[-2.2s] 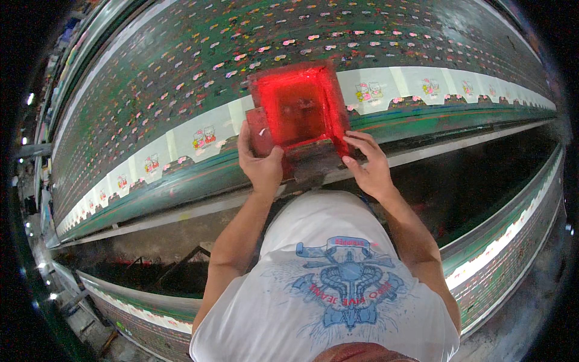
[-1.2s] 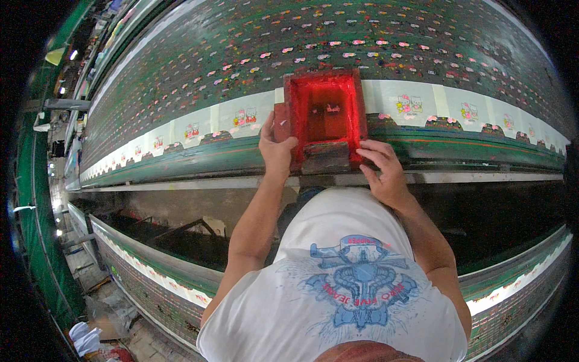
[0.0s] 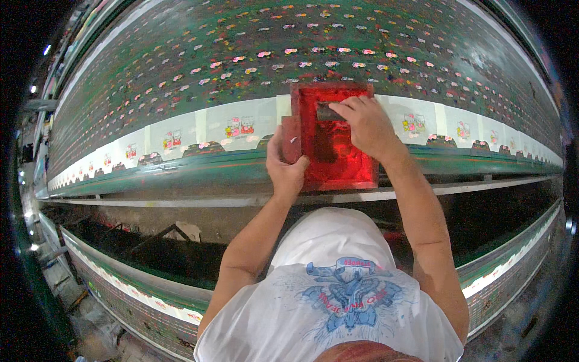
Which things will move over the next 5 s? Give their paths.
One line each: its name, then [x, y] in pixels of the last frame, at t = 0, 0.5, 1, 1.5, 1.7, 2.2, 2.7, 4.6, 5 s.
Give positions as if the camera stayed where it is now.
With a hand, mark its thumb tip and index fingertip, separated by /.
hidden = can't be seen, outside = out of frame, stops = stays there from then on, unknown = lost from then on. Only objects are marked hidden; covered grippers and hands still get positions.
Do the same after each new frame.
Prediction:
red screen printing frame: [334, 135] [333, 134] [334, 131] [406, 132] [409, 134] [402, 132] [410, 135] [458, 139] [462, 141]
dark squeegee: [336, 111] [335, 169] [337, 176] [407, 172] [409, 171] [417, 169] [419, 141] [462, 173] [465, 173]
left hand: [304, 157]/[279, 127] [306, 157]/[280, 128] [303, 156]/[278, 124] [376, 150]/[354, 116] [375, 150]/[354, 117] [379, 149]/[357, 115] [386, 152]/[364, 118] [438, 154]/[424, 124] [440, 152]/[426, 122]
right hand: [351, 121]/[334, 106] [346, 182]/[332, 167] [359, 187]/[364, 165] [426, 181]/[431, 165] [434, 183]/[438, 167] [412, 187]/[411, 172] [424, 146]/[414, 136] [472, 176]/[474, 166] [470, 185]/[473, 172]

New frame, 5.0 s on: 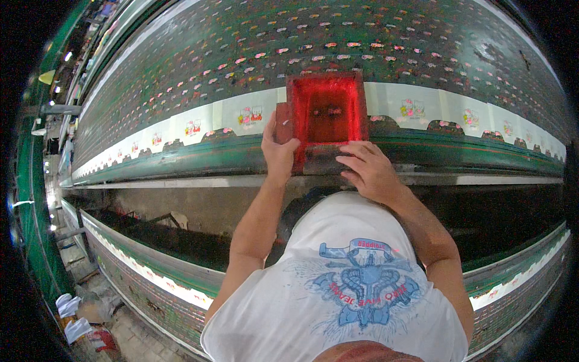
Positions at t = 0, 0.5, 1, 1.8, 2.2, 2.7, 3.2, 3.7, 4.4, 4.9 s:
red screen printing frame: [327, 120] [331, 122] [332, 121] [331, 123] [331, 120] [383, 118] [410, 122] [405, 121] [410, 122] [411, 125]
dark squeegee: [326, 159] [331, 157] [333, 128] [327, 139] [329, 159] [385, 158] [412, 155] [416, 155] [415, 105] [415, 120]
left hand: [297, 140]/[277, 111] [302, 141]/[280, 111] [305, 141]/[283, 110] [303, 135]/[283, 113] [302, 137]/[281, 111] [355, 136]/[334, 103] [378, 139]/[357, 106] [382, 139]/[359, 108] [386, 138]/[364, 107] [387, 134]/[366, 111]
right hand: [346, 176]/[341, 157] [346, 162]/[332, 151] [347, 131]/[337, 123] [342, 150]/[327, 134] [340, 176]/[332, 156] [408, 167]/[414, 149] [439, 172]/[443, 155] [421, 171]/[412, 158] [423, 111]/[412, 101] [427, 130]/[412, 115]

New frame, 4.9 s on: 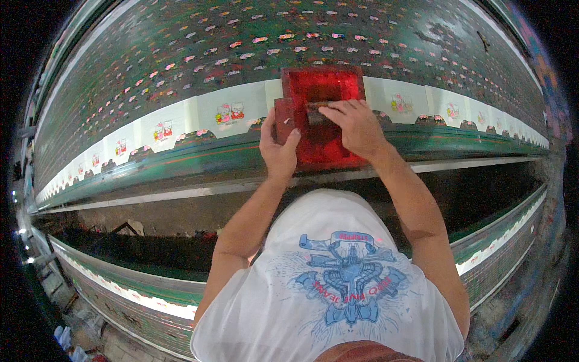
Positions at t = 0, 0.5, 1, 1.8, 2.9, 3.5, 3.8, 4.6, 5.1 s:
red screen printing frame: [324, 118] [325, 116] [358, 110] [401, 115] [397, 115] [400, 116] [401, 116] [443, 117] [451, 120]
dark squeegee: [326, 113] [328, 156] [362, 153] [399, 149] [401, 100] [402, 133] [401, 150] [441, 148] [456, 150]
left hand: [296, 131]/[273, 109] [297, 135]/[273, 106] [329, 133]/[306, 100] [367, 130]/[348, 99] [372, 126]/[357, 100] [377, 126]/[359, 102] [379, 127]/[360, 101] [424, 129]/[412, 101] [427, 130]/[415, 102]
right hand: [343, 122]/[323, 108] [338, 173]/[327, 155] [386, 159]/[391, 140] [423, 159]/[427, 144] [412, 103]/[399, 94] [411, 141]/[400, 128] [405, 164]/[399, 149] [457, 149]/[459, 138] [463, 156]/[465, 145]

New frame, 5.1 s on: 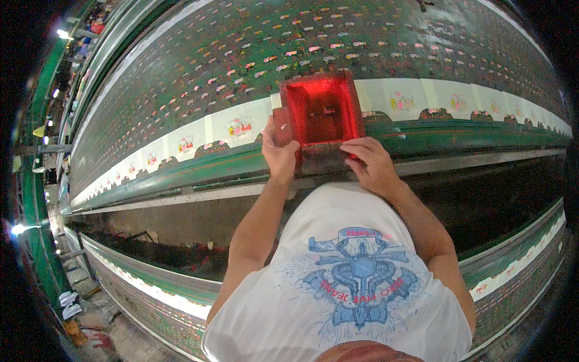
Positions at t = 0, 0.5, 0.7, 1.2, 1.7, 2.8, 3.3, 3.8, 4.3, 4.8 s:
red screen printing frame: [322, 120] [323, 121] [323, 122] [324, 120] [327, 123] [324, 120] [376, 111] [400, 114] stops
dark squeegee: [323, 158] [322, 157] [320, 153] [324, 157] [321, 92] [329, 160] [384, 150] [404, 149] [408, 148] [407, 131]
left hand: [295, 142]/[272, 116] [296, 140]/[272, 115] [297, 140]/[272, 116] [296, 140]/[273, 116] [294, 136]/[277, 115] [301, 139]/[277, 116] [351, 131]/[326, 102] [371, 132]/[346, 105] [372, 132]/[348, 104] [372, 124]/[350, 105]
right hand: [348, 163]/[344, 148] [336, 166]/[319, 155] [334, 159]/[319, 148] [336, 162]/[322, 152] [337, 96]/[322, 88] [340, 176]/[335, 156] [410, 159]/[411, 141] [434, 161]/[434, 142] [421, 168]/[417, 150] [417, 132]/[409, 125]

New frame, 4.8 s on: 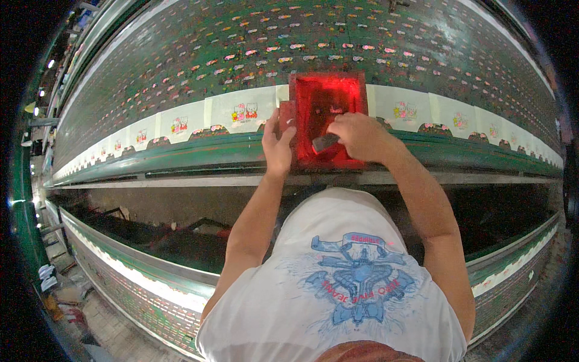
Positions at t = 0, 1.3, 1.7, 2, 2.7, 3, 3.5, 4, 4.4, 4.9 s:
red screen printing frame: [328, 120] [327, 118] [377, 117] [400, 122] [396, 122] [400, 123] [402, 126] [403, 124] [405, 124] [441, 127]
dark squeegee: [330, 139] [325, 159] [377, 157] [399, 159] [402, 158] [407, 143] [405, 99] [405, 154] [406, 160] [440, 162]
left hand: [295, 130]/[277, 109] [299, 133]/[278, 106] [348, 133]/[327, 101] [371, 136]/[351, 105] [372, 137]/[353, 106] [374, 137]/[355, 106] [380, 138]/[358, 109] [381, 137]/[360, 109] [377, 136]/[358, 108] [422, 138]/[406, 107]
right hand: [342, 141]/[334, 133] [341, 171]/[344, 151] [399, 166]/[405, 149] [426, 169]/[429, 153] [410, 170]/[403, 156] [420, 145]/[411, 134] [419, 108]/[406, 93] [416, 164]/[405, 148] [416, 172]/[418, 156] [456, 168]/[460, 155]

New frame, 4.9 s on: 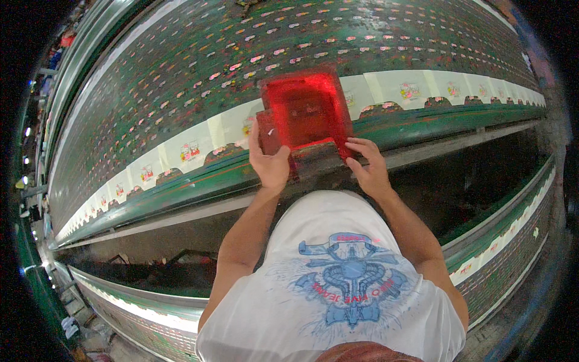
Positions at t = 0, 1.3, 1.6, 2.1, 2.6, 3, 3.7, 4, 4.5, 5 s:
red screen printing frame: [307, 121] [342, 118] [342, 117] [341, 117] [341, 115] [364, 108] [412, 103] [403, 102] [407, 104] [410, 104]
dark squeegee: [318, 162] [356, 148] [340, 97] [344, 120] [350, 152] [374, 146] [418, 136] [419, 135] [415, 110] [410, 98]
left hand: [285, 144]/[256, 119] [320, 140]/[292, 116] [320, 138]/[293, 114] [323, 138]/[295, 115] [320, 137]/[292, 113] [342, 132]/[315, 105] [387, 122]/[364, 98] [387, 122]/[363, 97] [392, 121]/[367, 97] [395, 122]/[371, 98]
right hand: [347, 160]/[347, 143] [367, 148]/[355, 141] [351, 101]/[340, 92] [357, 129]/[340, 115] [362, 168]/[352, 152] [401, 154]/[402, 135] [437, 149]/[438, 133] [425, 150]/[420, 134] [427, 112]/[418, 106] [423, 107]/[408, 92]

